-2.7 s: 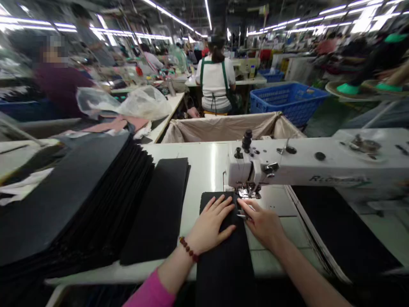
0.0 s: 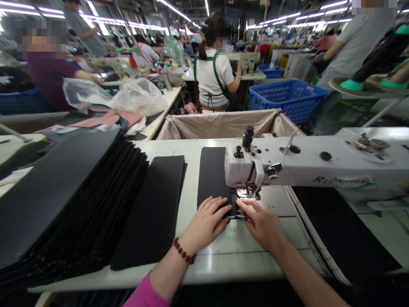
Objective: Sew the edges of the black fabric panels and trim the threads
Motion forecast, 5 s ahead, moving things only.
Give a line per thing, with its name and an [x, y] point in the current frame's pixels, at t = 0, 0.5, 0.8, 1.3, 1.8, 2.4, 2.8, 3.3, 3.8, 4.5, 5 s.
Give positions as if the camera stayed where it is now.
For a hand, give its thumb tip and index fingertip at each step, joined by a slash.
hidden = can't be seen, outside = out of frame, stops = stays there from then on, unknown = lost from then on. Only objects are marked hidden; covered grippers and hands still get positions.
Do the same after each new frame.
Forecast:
black fabric panel: [214, 181] [214, 170] [213, 167] [213, 167] [214, 165] [216, 195] [206, 285] [218, 245] [227, 251] [230, 250] [231, 247]
metal thread snips: [242, 217] [243, 217] [243, 218] [243, 218] [244, 216] [250, 211] [244, 254] [313, 302] [304, 295] [299, 291] [316, 288]
left hand: [226, 220]/[234, 207] [229, 216]/[233, 199] [229, 213]/[231, 195] [229, 212]/[231, 193] [228, 212]/[228, 190] [242, 256]/[237, 218] outside [251, 286]/[260, 256] [280, 283]/[283, 286] [288, 285]/[289, 287] [271, 306]/[269, 294]
right hand: [249, 217]/[238, 201] [249, 217]/[239, 201] [250, 218]/[238, 201] [250, 218]/[239, 202] [250, 218]/[239, 202] [252, 216]/[247, 205] [253, 260]/[236, 236] [307, 300]/[292, 280] [309, 304]/[306, 304] [303, 300]/[304, 303] [306, 288]/[308, 283]

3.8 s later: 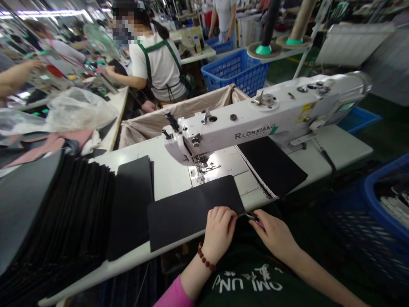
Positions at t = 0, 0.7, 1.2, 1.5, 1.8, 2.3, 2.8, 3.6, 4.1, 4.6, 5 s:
metal thread snips: [252, 217] [249, 217] [257, 210] [251, 213] [250, 212] stops
left hand: [234, 217]/[237, 218] [238, 216]/[240, 217] [227, 231]/[225, 225] [227, 226]/[234, 212] [233, 217]/[242, 206] [233, 215]/[241, 204] [233, 214]/[241, 204] [234, 210]/[242, 205] [234, 209]/[241, 204] [241, 208]/[242, 209] [239, 208]/[241, 209]
right hand: [254, 221]/[254, 222] [251, 220]/[252, 222] [251, 213]/[254, 210] [250, 217]/[250, 216] [252, 216]/[251, 217] [251, 216]/[249, 214] [251, 215]/[250, 214] [251, 215]/[252, 216] stops

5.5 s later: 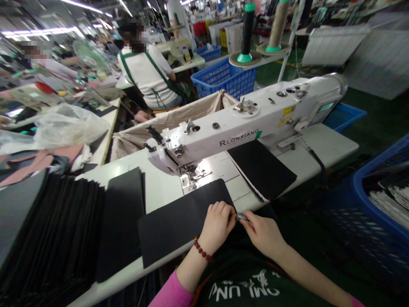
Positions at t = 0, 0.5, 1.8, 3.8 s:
black fabric panel: [185, 221] [184, 221] [193, 215] [261, 171]
black fabric panel: [15, 215] [15, 215] [15, 215] outside
metal thread snips: [242, 217] [242, 218] [236, 215] [273, 202]
left hand: [232, 215]/[234, 217] [233, 213]/[233, 216] [177, 253]/[183, 235] outside
right hand: [244, 220]/[246, 224] [244, 221]/[246, 224] [238, 215]/[226, 212] [272, 205]/[265, 193]

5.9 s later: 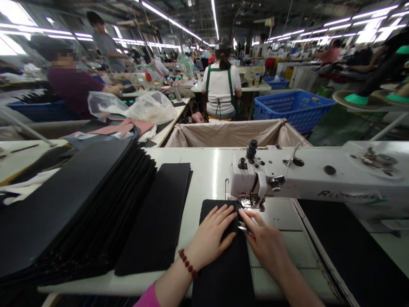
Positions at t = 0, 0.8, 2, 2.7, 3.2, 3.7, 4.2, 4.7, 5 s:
black fabric panel: [222, 260] [222, 260] [222, 257] [221, 235] [223, 216] [220, 199] [218, 188] [218, 179] [218, 178]

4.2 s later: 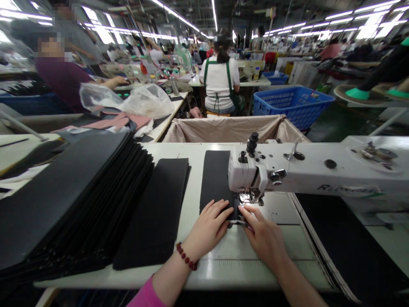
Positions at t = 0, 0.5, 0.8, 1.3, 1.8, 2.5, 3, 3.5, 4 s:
black fabric panel: [217, 182] [217, 174] [216, 173] [216, 172] [216, 171] [217, 170] [216, 171] [217, 218] [219, 268]
metal thread snips: [242, 223] [243, 222] [243, 222] [244, 223] [244, 223] [244, 222] [246, 223] [250, 222] [244, 233]
left hand: [226, 222]/[235, 210] [227, 219]/[234, 202] [228, 219]/[233, 200] [231, 214]/[234, 197] [231, 214]/[236, 196] [230, 214]/[236, 198] [229, 215]/[231, 193] [237, 295]/[230, 259] outside

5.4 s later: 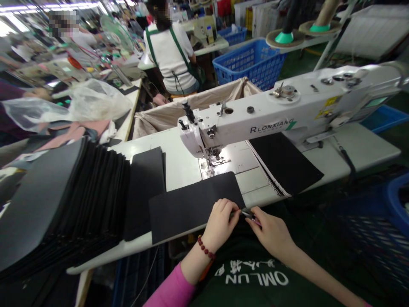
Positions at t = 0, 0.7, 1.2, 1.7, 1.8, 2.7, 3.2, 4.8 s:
black fabric panel: [195, 205] [193, 204] [200, 212] [209, 228] [205, 237] [212, 238] [214, 236] [272, 171]
metal thread snips: [249, 216] [255, 209] [273, 188] [249, 209] [230, 218] hidden hidden hidden
left hand: [238, 211]/[238, 213] [210, 233]/[209, 217] [138, 228]/[138, 223] [202, 217]/[202, 214] [209, 218]/[208, 216] [213, 225]/[214, 224] [214, 224]/[215, 224] [9, 257]/[27, 228]
right hand: [251, 219]/[252, 221] [249, 213]/[250, 202] [260, 193]/[261, 196] [245, 216]/[243, 206] [228, 226]/[228, 218] stops

